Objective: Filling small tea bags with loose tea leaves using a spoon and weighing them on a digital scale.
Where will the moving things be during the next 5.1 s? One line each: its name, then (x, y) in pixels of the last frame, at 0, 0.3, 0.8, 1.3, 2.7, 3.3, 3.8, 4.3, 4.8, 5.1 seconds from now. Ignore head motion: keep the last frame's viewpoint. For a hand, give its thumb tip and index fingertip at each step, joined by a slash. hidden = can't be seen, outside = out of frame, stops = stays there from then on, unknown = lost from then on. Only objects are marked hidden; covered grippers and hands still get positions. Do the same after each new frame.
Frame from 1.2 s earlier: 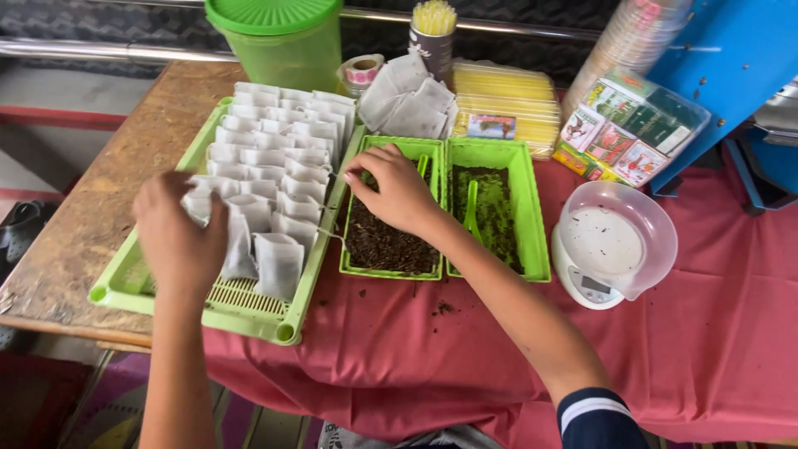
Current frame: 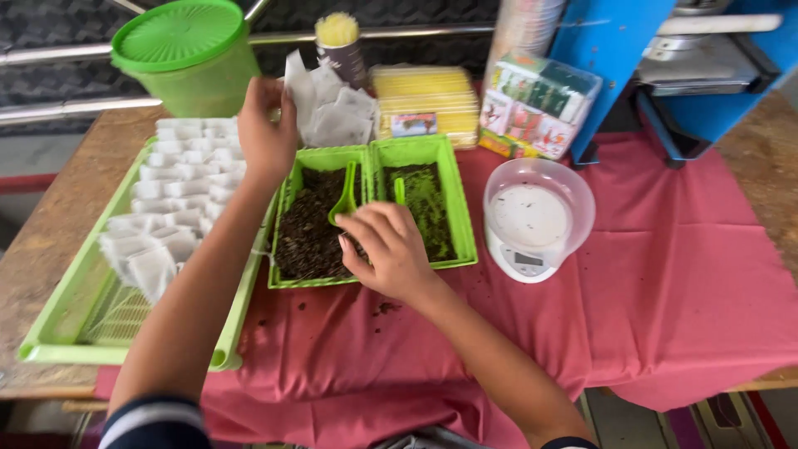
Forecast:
empty white tea bag: (294, 80) (384, 171) (415, 168) (401, 159) (385, 167) (383, 177) (381, 193) (306, 169) (278, 170) (291, 184)
left hand: (286, 92)/(283, 95) (370, 162)/(362, 160) (382, 164)/(368, 136) (391, 181)/(391, 163) (386, 187)/(383, 188) (379, 191)/(380, 200) (370, 210)/(363, 200) (289, 166)/(278, 153) (261, 171)/(254, 160) (270, 178)/(267, 164)
right hand: (341, 239)/(337, 220) (383, 186)/(421, 147) (438, 168)/(451, 153) (402, 171)/(404, 146) (398, 189)/(403, 167) (402, 194)/(403, 175) (398, 192)/(399, 176) (338, 145)/(334, 148) (338, 196)/(348, 168) (347, 194)/(348, 170)

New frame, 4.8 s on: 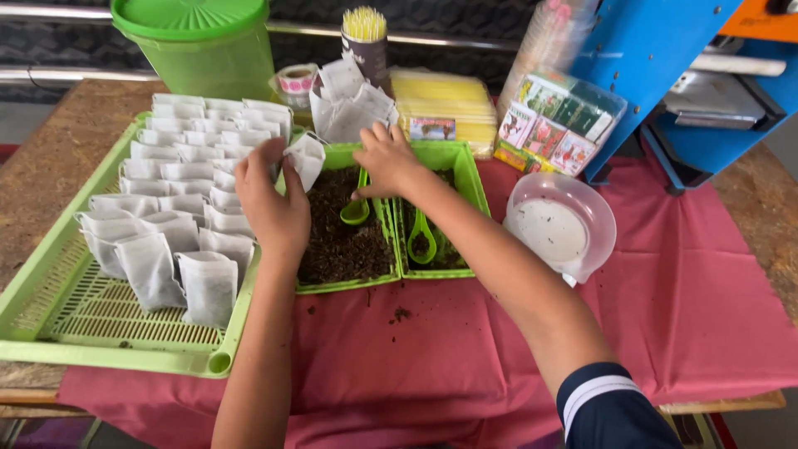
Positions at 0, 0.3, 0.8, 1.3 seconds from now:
empty white tea bag: (304, 161) (313, 178) (316, 175) (308, 169)
left hand: (284, 160)/(281, 147) (291, 169)/(290, 154) (294, 165)/(295, 149) (294, 158)/(300, 149)
right hand: (352, 196)/(363, 168) (362, 195)/(364, 169) (374, 187)/(373, 173) (372, 187)/(358, 178)

